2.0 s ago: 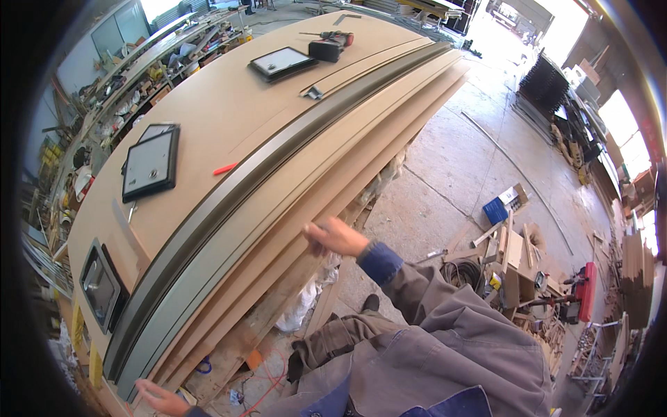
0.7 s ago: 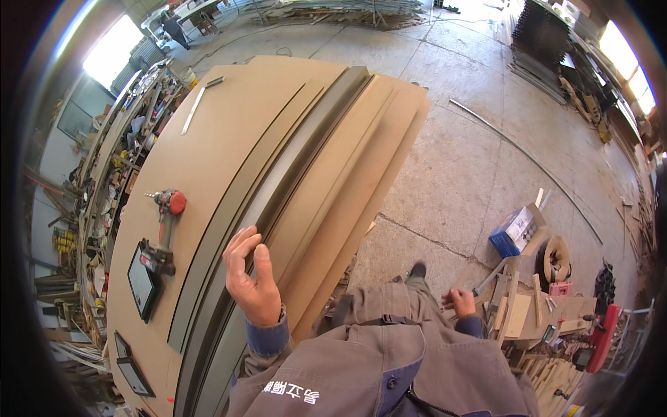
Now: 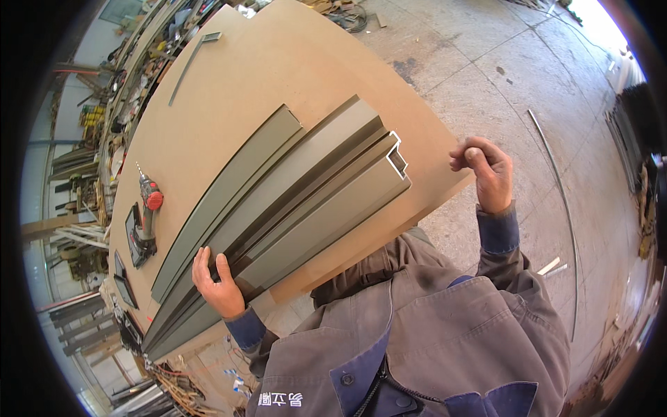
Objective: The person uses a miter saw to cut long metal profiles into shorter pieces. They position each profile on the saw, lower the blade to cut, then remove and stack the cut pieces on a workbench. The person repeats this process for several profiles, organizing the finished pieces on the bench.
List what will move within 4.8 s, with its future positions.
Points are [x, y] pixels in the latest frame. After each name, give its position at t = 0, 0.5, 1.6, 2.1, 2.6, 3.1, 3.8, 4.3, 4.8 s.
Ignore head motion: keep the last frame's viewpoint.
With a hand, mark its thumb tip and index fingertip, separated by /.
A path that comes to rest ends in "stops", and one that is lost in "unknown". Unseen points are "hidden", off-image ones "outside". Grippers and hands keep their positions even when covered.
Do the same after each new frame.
right hand: [471, 149]/[460, 145] [431, 142]/[421, 140] stops

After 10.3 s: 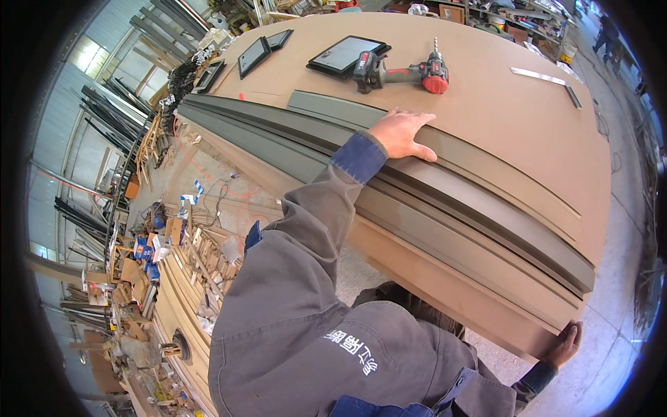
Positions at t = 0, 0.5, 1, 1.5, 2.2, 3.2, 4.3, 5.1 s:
short grey-bronze metal profile: [456, 153] [448, 144] [446, 157] [443, 167] [365, 242] [275, 307] [292, 344] [224, 283]
left hand: [432, 157]/[431, 116] [439, 162]/[436, 122] [433, 159]/[443, 129] [363, 188]/[364, 149] [350, 327]/[339, 309] [262, 334]/[263, 335] [283, 356]/[286, 366] [217, 288]/[217, 292]
right hand: [576, 328]/[575, 320] [584, 328]/[586, 322] [579, 334]/[580, 327] [572, 321]/[572, 314] [572, 315]/[573, 307] [376, 320]/[375, 317] [315, 268]/[320, 266] [255, 232]/[262, 233]

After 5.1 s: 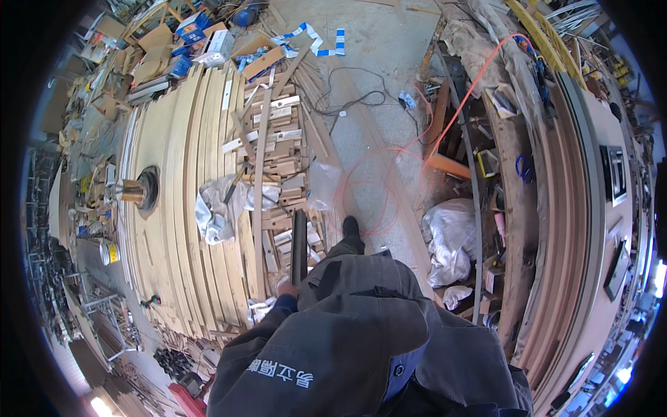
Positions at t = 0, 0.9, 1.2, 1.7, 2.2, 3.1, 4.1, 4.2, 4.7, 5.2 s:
short grey-bronze metal profile: [299, 255] [289, 131] [293, 93] [275, 17] [274, 8] outside outside outside outside outside
left hand: [301, 286]/[293, 283] [289, 153]/[281, 159] [288, 110]/[287, 115] [277, 22]/[267, 30] [279, 9]/[273, 15] outside outside outside outside outside
right hand: [422, 300]/[422, 301] [399, 74]/[400, 79] [385, 26]/[384, 31] [377, 29]/[380, 35] outside outside outside outside outside outside

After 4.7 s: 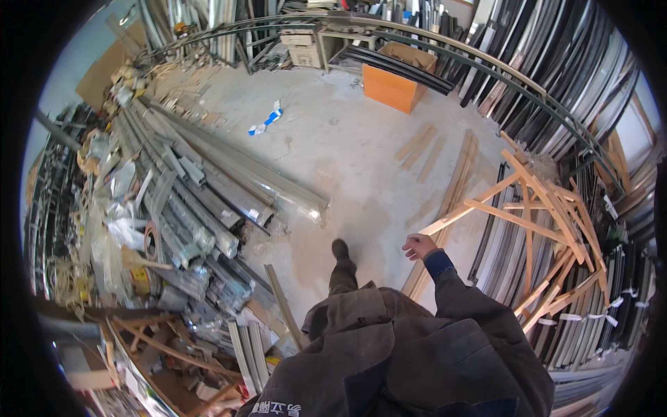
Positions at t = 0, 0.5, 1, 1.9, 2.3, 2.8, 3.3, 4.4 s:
short grey-bronze metal profile: [287, 313] [261, 175] [284, 140] [255, 76] [266, 57] [257, 31] outside [282, 5]
left hand: [307, 350]/[297, 353] [274, 200]/[264, 206] [299, 165]/[291, 171] [261, 85]/[257, 89] [257, 70]/[255, 70] [247, 46]/[247, 44] [233, 39]/[232, 40] [229, 57]/[228, 59]
right hand: [408, 239]/[406, 243] [427, 269]/[429, 268] [414, 141]/[414, 147] [330, 69]/[331, 73] [273, 40]/[275, 45] [263, 19]/[263, 23] outside [282, 4]/[286, 5]

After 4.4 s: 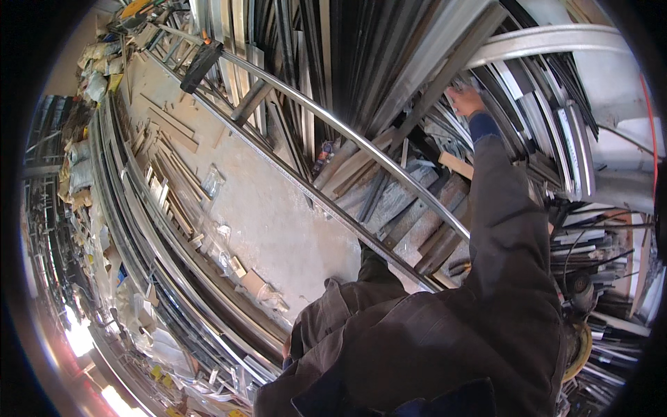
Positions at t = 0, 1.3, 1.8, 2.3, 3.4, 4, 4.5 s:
long grooved bronze metal profile: [555, 343] [555, 343] [555, 343] [555, 343] [538, 337] [502, 394] [484, 415]
left hand: [298, 337]/[297, 339] [348, 298]/[343, 295] [409, 335]/[407, 329] [439, 325]/[435, 320] [418, 409]/[412, 407] [464, 412]/[472, 409] outside
right hand: [447, 87]/[455, 87] [386, 368]/[386, 366] [419, 385]/[417, 383] [448, 390]/[445, 388] [544, 350]/[542, 347] [510, 394]/[508, 390] outside

